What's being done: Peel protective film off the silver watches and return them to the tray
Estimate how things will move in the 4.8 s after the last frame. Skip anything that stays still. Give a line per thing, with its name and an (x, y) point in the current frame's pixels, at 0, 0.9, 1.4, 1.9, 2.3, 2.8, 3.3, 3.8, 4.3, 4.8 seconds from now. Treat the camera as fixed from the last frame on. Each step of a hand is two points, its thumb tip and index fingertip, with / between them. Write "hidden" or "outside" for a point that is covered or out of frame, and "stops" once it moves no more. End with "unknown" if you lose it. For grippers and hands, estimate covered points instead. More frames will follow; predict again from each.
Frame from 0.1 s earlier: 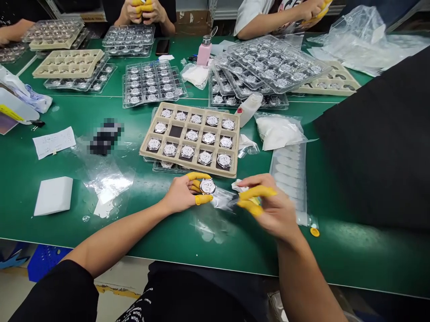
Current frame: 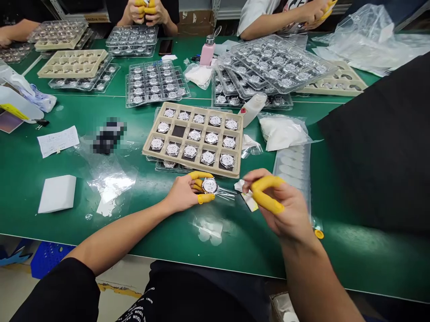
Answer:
silver watch with white dial: (210, 185) (211, 190) (210, 190) (211, 190) (212, 190) (211, 190) (221, 156) (178, 131) stops
silver watch with white dial: (195, 135) (195, 135) (195, 135) (195, 135) (195, 135) (195, 135) (195, 135) (195, 136) (199, 136) (212, 193)
left hand: (214, 200)/(212, 179) (213, 203)/(214, 183) (213, 204)/(213, 183) (213, 205)/(214, 183) (212, 205)/(214, 184) (214, 205)/(215, 183) (218, 202)/(215, 179) (216, 202)/(217, 185) (215, 199)/(215, 183) (214, 208)/(216, 187)
right hand: (248, 192)/(247, 193) (212, 188)/(214, 189) (214, 186)/(216, 186) (226, 179)/(219, 193) (205, 193)/(209, 193) (224, 184)/(217, 196) (218, 151)/(223, 145) (202, 139)/(203, 136) (198, 140)/(204, 137) (214, 192)/(221, 182)

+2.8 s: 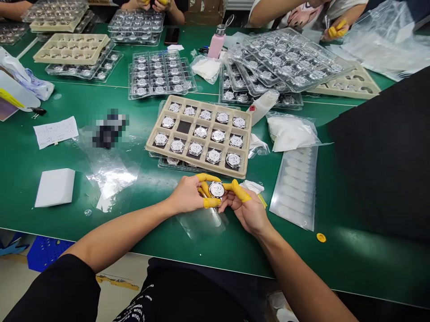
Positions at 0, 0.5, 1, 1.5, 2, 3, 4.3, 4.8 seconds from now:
silver watch with white dial: (216, 190) (229, 155) (183, 126) stops
silver watch with white dial: (200, 131) (200, 131) (200, 132) (207, 132) (217, 193) (214, 188) (220, 197) (217, 190)
small white wiping cloth: (253, 188) (253, 188) (253, 188) (253, 188) (253, 188) (222, 193) (249, 183) (249, 183)
left hand: (219, 205)/(220, 183) (223, 202)/(220, 178) (221, 202)/(222, 185) (220, 199)/(219, 182) (219, 208)/(221, 186) (218, 203)/(218, 181) (219, 205)/(225, 191) (222, 205)/(220, 181)
right hand: (232, 185)/(223, 196) (227, 150)/(231, 143) (208, 136)/(209, 133) (206, 136)/(212, 134) (220, 192)/(226, 181) (220, 189)/(218, 189) (232, 193)/(230, 193) (247, 181)/(248, 183)

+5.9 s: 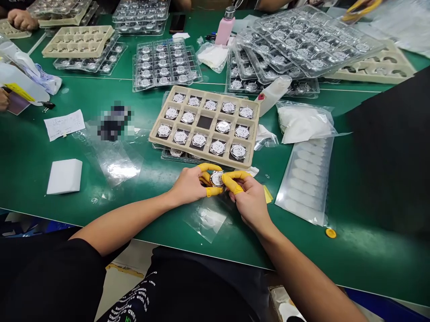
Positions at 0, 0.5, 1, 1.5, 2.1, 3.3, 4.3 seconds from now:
silver watch with white dial: (217, 179) (216, 179) (217, 179) (216, 180) (216, 180) (219, 181) (219, 196)
small clear plastic bag with round films: (209, 216) (209, 216) (209, 216) (209, 216) (209, 216) (209, 216) (212, 206)
left hand: (222, 193)/(221, 172) (222, 194)/(221, 173) (221, 193)/(221, 172) (220, 193)/(220, 173) (220, 193)/(220, 173) (220, 195)/(221, 174) (219, 211)/(225, 185)
right hand: (221, 179)/(225, 178) (220, 179)/(224, 179) (221, 180)/(223, 179) (221, 179)/(223, 178) (221, 179)/(223, 179) (227, 176)/(223, 185) (234, 191)/(232, 191)

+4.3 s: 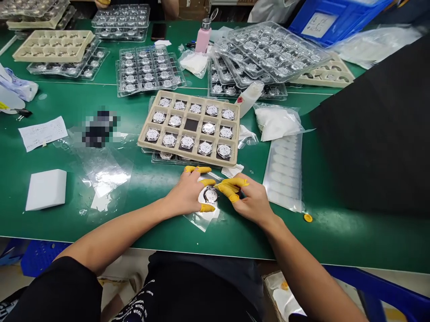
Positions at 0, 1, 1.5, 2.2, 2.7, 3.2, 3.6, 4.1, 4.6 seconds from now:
silver watch with white dial: (210, 194) (210, 191) (210, 191) (211, 193) (213, 192) (212, 192) (211, 192) (212, 193) (222, 198)
left hand: (212, 209)/(215, 183) (212, 199)/(211, 185) (211, 200)/(210, 185) (212, 204)/(210, 186) (212, 204)/(210, 185) (212, 203)/(210, 185) (212, 203)/(210, 185) (212, 203)/(209, 186) (209, 191)/(210, 188)
right hand: (224, 188)/(222, 188) (218, 189)/(216, 193) (226, 194)/(211, 193) (237, 197)/(221, 197) (236, 193)/(220, 194) (235, 194)/(221, 196) (228, 190)/(218, 194) (242, 191)/(235, 184) (221, 201)/(216, 195)

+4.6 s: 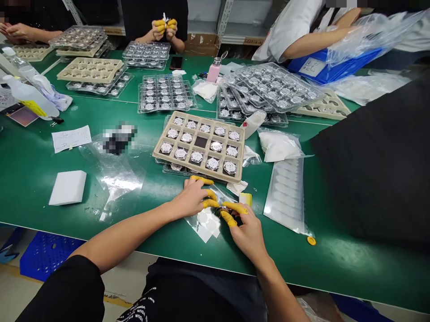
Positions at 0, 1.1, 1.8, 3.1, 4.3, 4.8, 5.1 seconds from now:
silver watch with white dial: (227, 211) (201, 141) stops
silver watch with white dial: (216, 146) (216, 146) (216, 146) (217, 197) (212, 189) (210, 188) (213, 191)
small white wiping cloth: (236, 188) (236, 188) (236, 188) (236, 188) (210, 185) (210, 185) (221, 190)
small clear plastic bag with round films: (209, 216) (224, 189) (209, 216) (207, 224) stops
left hand: (215, 203)/(215, 200) (214, 191)/(212, 184) (219, 195)/(223, 191) (217, 209)/(221, 192) (215, 203)/(216, 185) stops
right hand: (226, 213)/(221, 207) (239, 189)/(249, 172) (232, 193)/(239, 180) (219, 200)/(226, 190) (218, 189)/(214, 187) (218, 188)/(214, 187) (220, 190)/(218, 190)

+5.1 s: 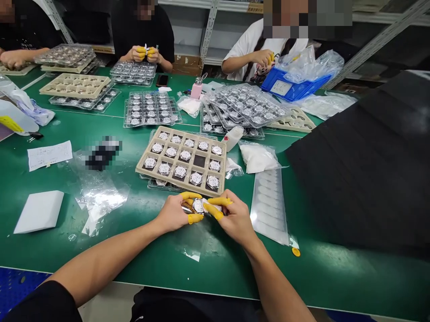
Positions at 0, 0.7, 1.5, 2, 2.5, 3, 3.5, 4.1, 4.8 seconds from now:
silver watch with white dial: (199, 206) (194, 206) (195, 207) (198, 209) (199, 207) (200, 206) (200, 209) (206, 221) (205, 213)
small white wiping cloth: (205, 206) (193, 205) (195, 207) (197, 209) (203, 210) (205, 211) (203, 207) (236, 196) (236, 196)
left hand: (201, 218)/(201, 199) (200, 220)/(201, 200) (201, 220)/(202, 200) (201, 220)/(202, 201) (201, 219)/(202, 201) (202, 220)/(202, 200) (202, 221)/(202, 202) (203, 228)/(209, 216) (203, 220)/(207, 205)
right hand: (204, 205)/(202, 205) (203, 207)/(200, 206) (204, 207)/(200, 205) (203, 209)/(200, 207) (203, 208)/(200, 206) (204, 208)/(200, 206) (203, 208)/(200, 205) (219, 207)/(217, 194) (217, 208)/(215, 210)

